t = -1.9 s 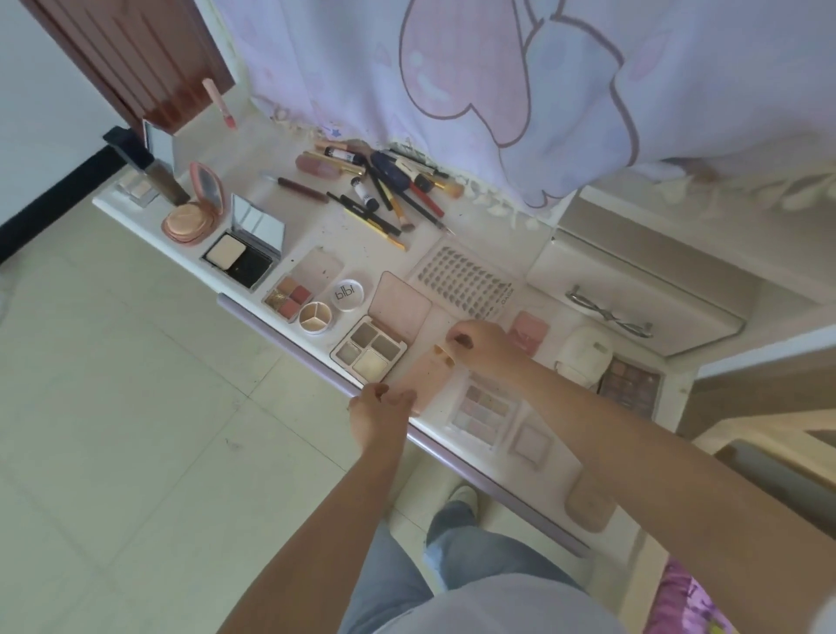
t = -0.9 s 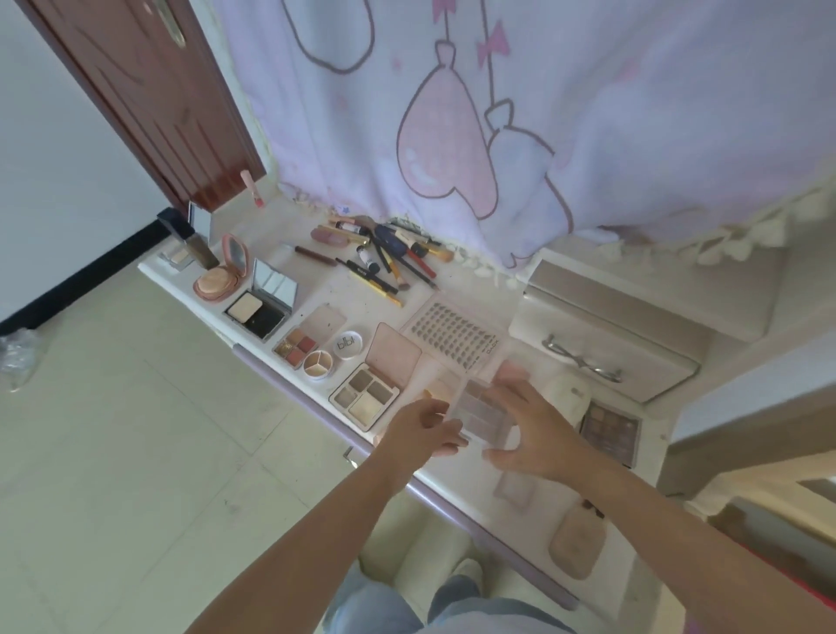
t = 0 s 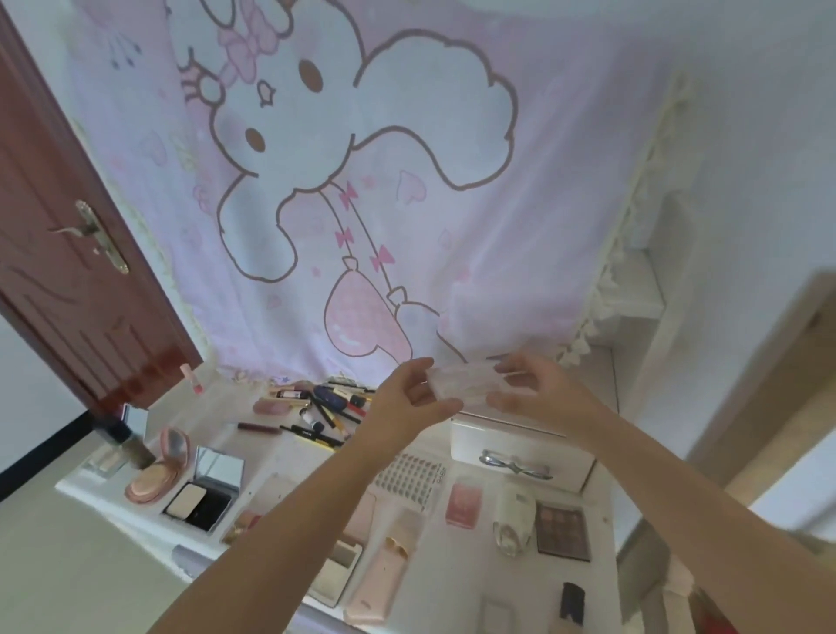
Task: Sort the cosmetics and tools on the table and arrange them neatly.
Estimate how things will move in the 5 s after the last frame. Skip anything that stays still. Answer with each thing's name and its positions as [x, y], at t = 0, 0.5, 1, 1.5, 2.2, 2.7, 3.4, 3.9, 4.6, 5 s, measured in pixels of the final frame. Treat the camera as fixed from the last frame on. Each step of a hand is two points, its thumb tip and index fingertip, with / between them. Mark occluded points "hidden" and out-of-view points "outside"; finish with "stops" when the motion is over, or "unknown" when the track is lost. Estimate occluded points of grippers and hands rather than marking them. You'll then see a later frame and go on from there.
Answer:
clear pastel eyeshadow palette: [465, 382] [451, 400] [454, 451] [437, 592] [429, 609] stops
small clear square compact: [496, 616] [496, 616] [496, 616] [496, 616] [496, 616] [493, 620] [478, 560] [486, 465] [451, 443] [441, 455]
left hand: [457, 403]/[439, 361] [447, 424]/[440, 373] [430, 474]/[438, 431] [415, 609]/[416, 571] [388, 623]/[403, 603] [407, 619]/[411, 597] [463, 573]/[474, 540] [467, 467]/[465, 475] [439, 456]/[433, 454] [443, 463]/[431, 465]
right hand: [483, 399]/[491, 372] [465, 422]/[456, 399] [477, 416]/[467, 416] [464, 512]/[466, 535] [456, 532]/[458, 519] outside/[490, 568] [486, 586]/[477, 546] [497, 458]/[507, 442] [467, 433]/[468, 433] [444, 467]/[444, 444]

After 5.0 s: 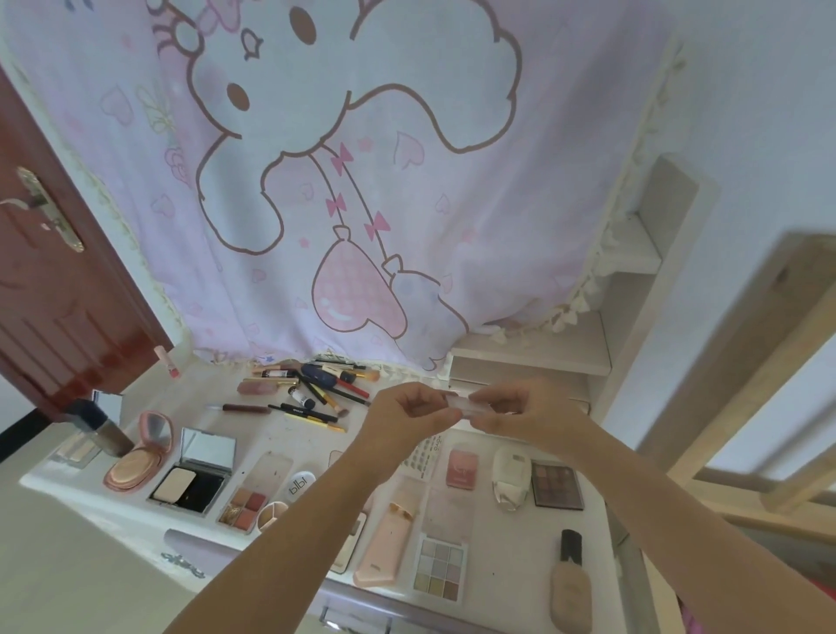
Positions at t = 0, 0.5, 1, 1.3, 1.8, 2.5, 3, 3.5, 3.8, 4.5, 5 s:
small clear square compact: [466, 405] [491, 460] [503, 588] [504, 597] stops
foundation bottle with black cap: [570, 586] [570, 586] [570, 586] [570, 586] [571, 588] [536, 499] [508, 447] [487, 437] [491, 466] [537, 557] [561, 580]
left hand: [459, 418]/[454, 417] [469, 484]/[473, 458] [493, 592]/[486, 567] [482, 598]/[481, 591] [499, 587]/[490, 578] [512, 513]/[504, 472] [513, 472]/[505, 457] [483, 458]/[464, 433] [484, 483]/[467, 459] [532, 586]/[514, 555] [565, 627]/[539, 589]
right hand: [463, 420]/[461, 400] [504, 415]/[500, 437] [509, 539]/[512, 556] [508, 541]/[523, 566] [555, 539]/[568, 546] [550, 456]/[557, 482] [522, 392]/[537, 426] [509, 428]/[504, 428] [512, 441]/[523, 469] [553, 521]/[557, 546] [586, 561]/[569, 549]

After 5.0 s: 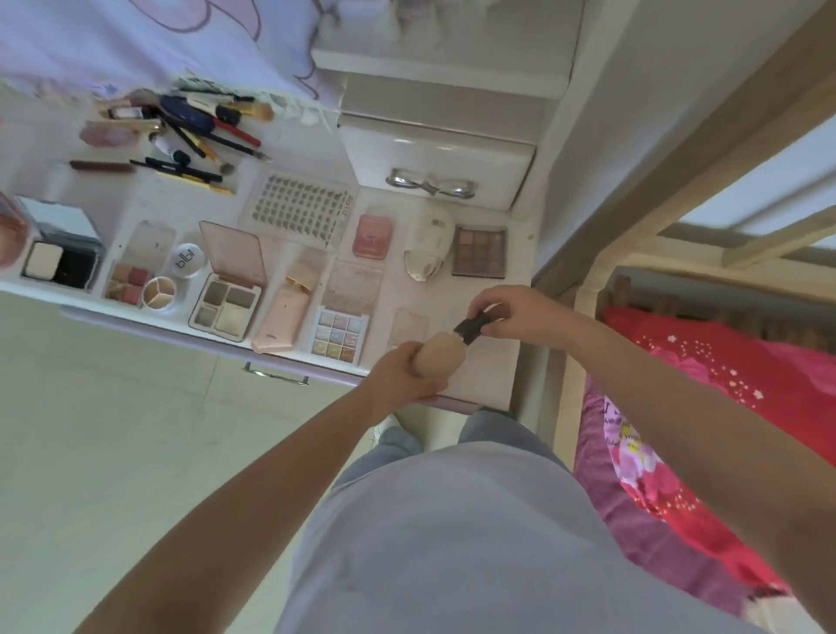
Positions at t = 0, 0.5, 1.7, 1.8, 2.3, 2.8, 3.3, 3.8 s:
foundation bottle with black cap: [447, 350] [457, 339] [451, 326] stops
dark brown eyeshadow palette: [479, 252] [479, 252] [472, 252] [473, 254] [480, 180] [468, 173] [476, 242] [479, 274]
left hand: [445, 385]/[433, 352] [455, 358]/[430, 338] [425, 340]/[434, 305] [411, 331]/[418, 296] [455, 219]/[457, 152] [432, 204]/[461, 127] [448, 271]/[456, 221] [453, 282]/[450, 268]
right hand: [483, 331]/[466, 320] [480, 307]/[461, 304] [478, 282]/[473, 232] [478, 281]/[473, 237] [477, 217]/[470, 165] [487, 168]/[469, 125] [539, 174]/[517, 195] [516, 202]/[506, 225]

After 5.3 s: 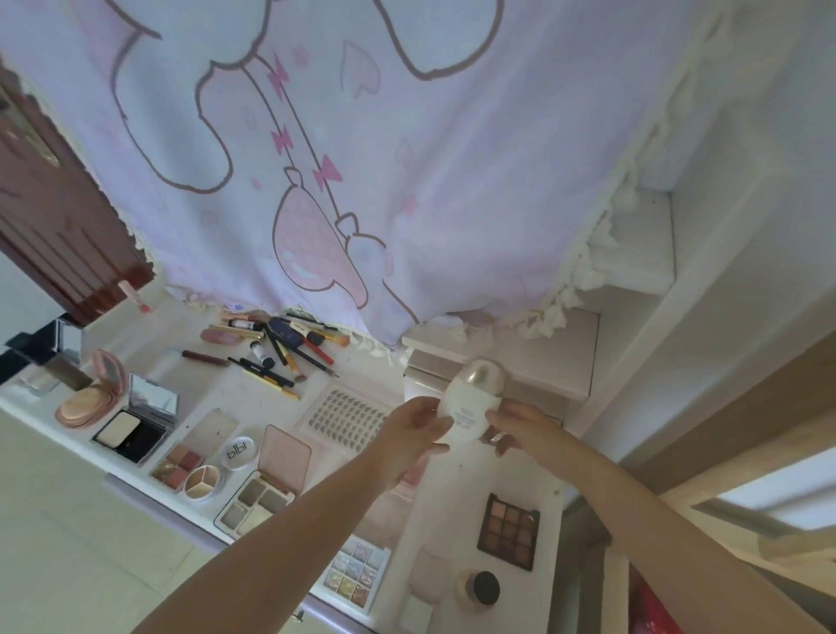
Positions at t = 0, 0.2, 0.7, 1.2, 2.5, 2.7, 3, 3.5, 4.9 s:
white oval bottle with silver cap: [470, 400] [469, 407] [458, 425] [460, 412] [460, 462] stops
small pink blush compact: [413, 473] [413, 473] [413, 473] [413, 473] [413, 473] [413, 473] [413, 473] [408, 458] [427, 401]
left hand: [453, 420]/[457, 413] [443, 405]/[454, 403] [426, 396]/[442, 420] [440, 402]/[439, 398] [421, 446]/[436, 481] [406, 477]/[413, 486] [392, 483]/[386, 479] [421, 478]/[390, 446] [448, 432]/[439, 371]
right hand: [479, 416]/[465, 418] [493, 381]/[492, 402] [490, 377]/[486, 405] [484, 399]/[484, 399] [468, 476]/[461, 451] [473, 474]/[473, 464] [470, 468]/[473, 466] [455, 472]/[455, 432] [424, 401]/[425, 404]

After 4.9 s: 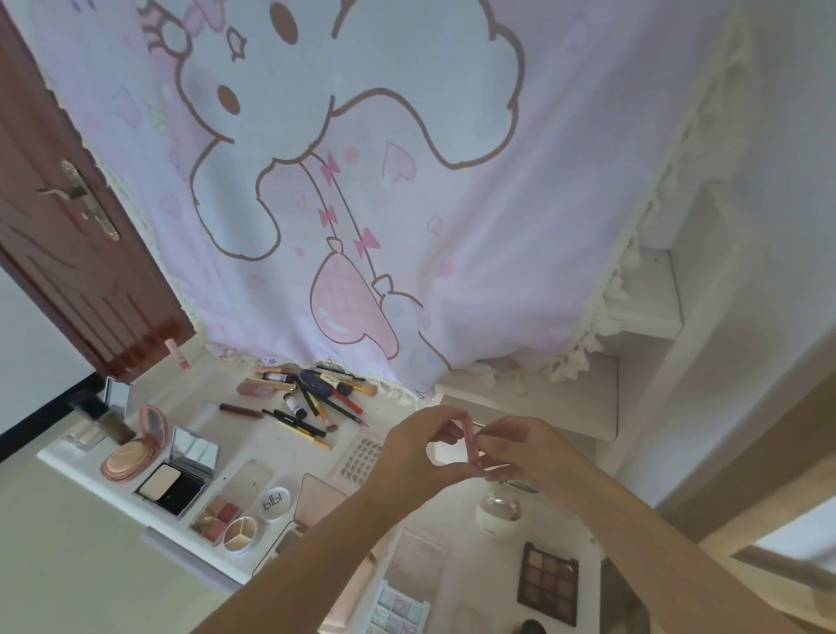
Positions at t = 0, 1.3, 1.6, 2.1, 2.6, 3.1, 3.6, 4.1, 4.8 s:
small pink blush compact: [472, 442] [471, 547] [482, 582] [480, 588] stops
clear false eyelash box: [362, 461] [362, 461] [362, 461] [362, 461] [362, 461] [370, 465] [354, 455] [297, 352] [212, 329]
left hand: [491, 472]/[479, 415] [453, 586]/[451, 537] [461, 587]/[452, 551] [427, 571]/[426, 551] [389, 531]/[395, 510] [335, 482]/[336, 455] [307, 443]/[317, 427] [292, 343]/[352, 311] [195, 312]/[270, 293]
right hand: [466, 444]/[467, 447] [510, 501]/[517, 524] [504, 531]/[495, 517] [499, 534]/[504, 533] [488, 520]/[490, 504] [384, 510]/[387, 467] [359, 502]/[380, 439] [322, 395]/[346, 333] [247, 331]/[277, 323]

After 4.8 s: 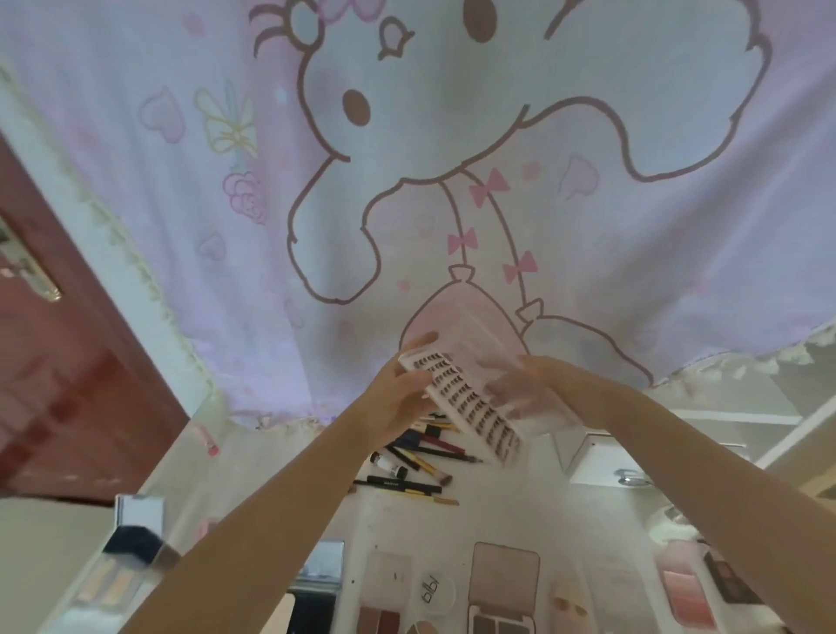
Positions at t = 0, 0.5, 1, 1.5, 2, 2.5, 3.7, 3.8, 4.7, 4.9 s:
clear false eyelash box: [468, 403] [378, 481] [525, 510] [557, 502] [570, 528] [584, 524] [593, 547] [595, 544] [603, 546] [603, 546]
left hand: [445, 386]/[453, 341] [316, 482]/[335, 434] [483, 500]/[496, 484] [503, 487]/[510, 474] [514, 517]/[528, 513] [543, 499]/[531, 484] [548, 485]/[531, 471] [547, 487]/[528, 472] [556, 472]/[545, 491] [557, 472]/[545, 490]
right hand: [492, 395]/[464, 377] [495, 361]/[430, 397] [578, 466]/[574, 455] [626, 453]/[615, 479] [633, 492]/[622, 491] [626, 495]/[628, 499] outside/[653, 623] outside/[658, 613] outside outside

